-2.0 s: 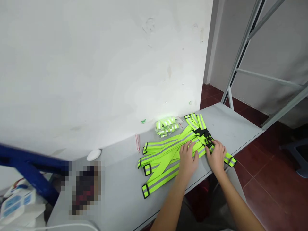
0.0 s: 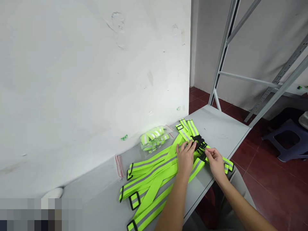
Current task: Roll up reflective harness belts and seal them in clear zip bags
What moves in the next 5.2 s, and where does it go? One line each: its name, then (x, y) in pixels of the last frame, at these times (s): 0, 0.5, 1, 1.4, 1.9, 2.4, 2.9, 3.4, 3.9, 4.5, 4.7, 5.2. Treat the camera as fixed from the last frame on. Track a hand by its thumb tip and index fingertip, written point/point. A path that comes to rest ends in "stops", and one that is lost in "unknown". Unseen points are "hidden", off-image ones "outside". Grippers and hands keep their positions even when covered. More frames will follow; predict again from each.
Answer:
neon yellow reflective harness belt: (173, 172) (173, 170) (173, 171) (174, 170) (174, 169) (175, 171) (177, 170) (174, 165) (173, 168) (170, 166) (170, 166) (170, 163)
left hand: (192, 149)/(197, 141) (192, 149)/(198, 142) (193, 150)/(200, 143) (196, 152)/(204, 145) (194, 158)/(198, 144) (203, 165)/(199, 151) (203, 162)/(198, 149) (196, 156)/(194, 146) (198, 158)/(198, 150) (199, 162)/(199, 152) (199, 161)/(198, 150) (195, 154)/(193, 144)
right hand: (206, 150)/(206, 151) (206, 150)/(206, 151) (207, 149)/(208, 151) (205, 146)/(206, 147) (211, 160)/(211, 148) (222, 175)/(220, 166) (226, 173)/(224, 167) (222, 169)/(216, 167) (207, 151)/(206, 146) (199, 144)/(200, 143) (200, 143)/(200, 143) (196, 147)/(193, 139)

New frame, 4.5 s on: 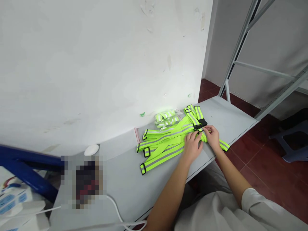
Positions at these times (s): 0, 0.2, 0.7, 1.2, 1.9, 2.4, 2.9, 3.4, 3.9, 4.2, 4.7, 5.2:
left hand: (202, 141)/(203, 133) (202, 141)/(202, 132) (198, 135)/(198, 127) (198, 130)/(200, 126) (199, 130)/(200, 126) (199, 130)/(201, 126) (199, 131)/(200, 133) (201, 133)/(201, 132) (196, 129)/(197, 134) (202, 126)/(198, 117) (202, 129)/(199, 122) (202, 130)/(198, 123)
right hand: (204, 127)/(205, 127) (204, 126)/(204, 127) (200, 129)/(199, 123) (205, 125)/(203, 122) (186, 111)/(184, 108) (190, 111)/(189, 108) (211, 135)/(207, 137) (204, 131)/(205, 133) (201, 128)/(205, 128) (201, 129)/(205, 129) stops

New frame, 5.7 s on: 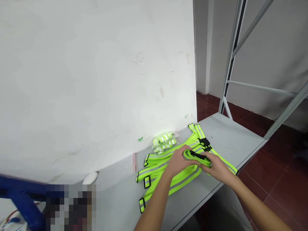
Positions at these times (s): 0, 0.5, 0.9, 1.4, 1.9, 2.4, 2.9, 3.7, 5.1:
neon yellow reflective harness belt: (183, 168) (175, 176) (157, 169) (153, 175) (173, 172) (183, 164) (172, 173) (181, 162) hidden
left hand: (197, 161)/(191, 152) (176, 174)/(177, 158) (157, 161)/(155, 152) (158, 172)/(153, 163) (179, 171)/(175, 150) (187, 176)/(188, 158) (146, 207)/(143, 194) (199, 189)/(192, 172) (132, 209)/(119, 213)
right hand: (200, 164)/(198, 157) (190, 190)/(186, 164) (173, 155)/(183, 147) (162, 167)/(167, 149) (181, 172)/(178, 158) (193, 161)/(188, 155) (185, 151)/(185, 150) (189, 144)/(188, 142) unknown

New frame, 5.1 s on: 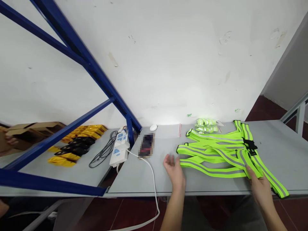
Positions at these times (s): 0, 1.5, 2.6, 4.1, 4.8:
left hand: (177, 157)/(169, 154) (232, 178)/(228, 159) (227, 180)/(221, 156) (208, 176)/(208, 173) (215, 177)/(210, 167)

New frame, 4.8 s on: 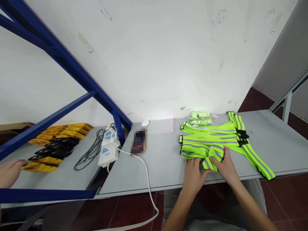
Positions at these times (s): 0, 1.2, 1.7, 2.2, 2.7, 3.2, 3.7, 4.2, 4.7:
left hand: (210, 167)/(204, 159) (190, 138)/(190, 137) (207, 163)/(196, 158) (217, 164)/(216, 166) (199, 155)/(207, 152) (206, 154)/(203, 147) (210, 158)/(202, 146) (187, 148)/(186, 144) (193, 151)/(195, 150)
right hand: (211, 155)/(218, 146) (211, 159)/(217, 145) (218, 147)/(225, 144) (215, 153)/(222, 143) (211, 159)/(219, 148) (213, 160)/(221, 143) (215, 153)/(213, 145) (211, 154)/(208, 151) (218, 149)/(217, 145)

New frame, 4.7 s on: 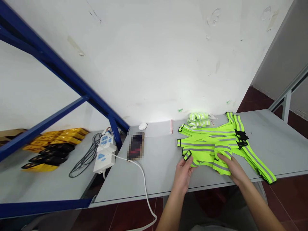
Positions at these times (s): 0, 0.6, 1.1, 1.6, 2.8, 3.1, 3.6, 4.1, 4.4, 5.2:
neon yellow reflective harness belt: (209, 158) (207, 158) (213, 158) (203, 153) (199, 155) (198, 154) (191, 151) (185, 159) (186, 155) (194, 148)
left hand: (191, 155)/(193, 154) (183, 154)/(178, 159) (198, 154)/(210, 150) (204, 153)/(202, 149) (200, 151)/(197, 145) (199, 154)/(198, 142) (199, 162)/(189, 142) (177, 154)/(178, 146) (190, 152)/(182, 144) (200, 143)/(194, 142)
right hand: (217, 152)/(216, 148) (217, 154)/(216, 150) (220, 150)/(218, 144) (208, 156)/(214, 141) (203, 152)/(202, 146) (199, 150)/(201, 139) (184, 147)/(185, 143) (184, 148)/(182, 145) (187, 146)/(189, 149) (197, 144)/(198, 140)

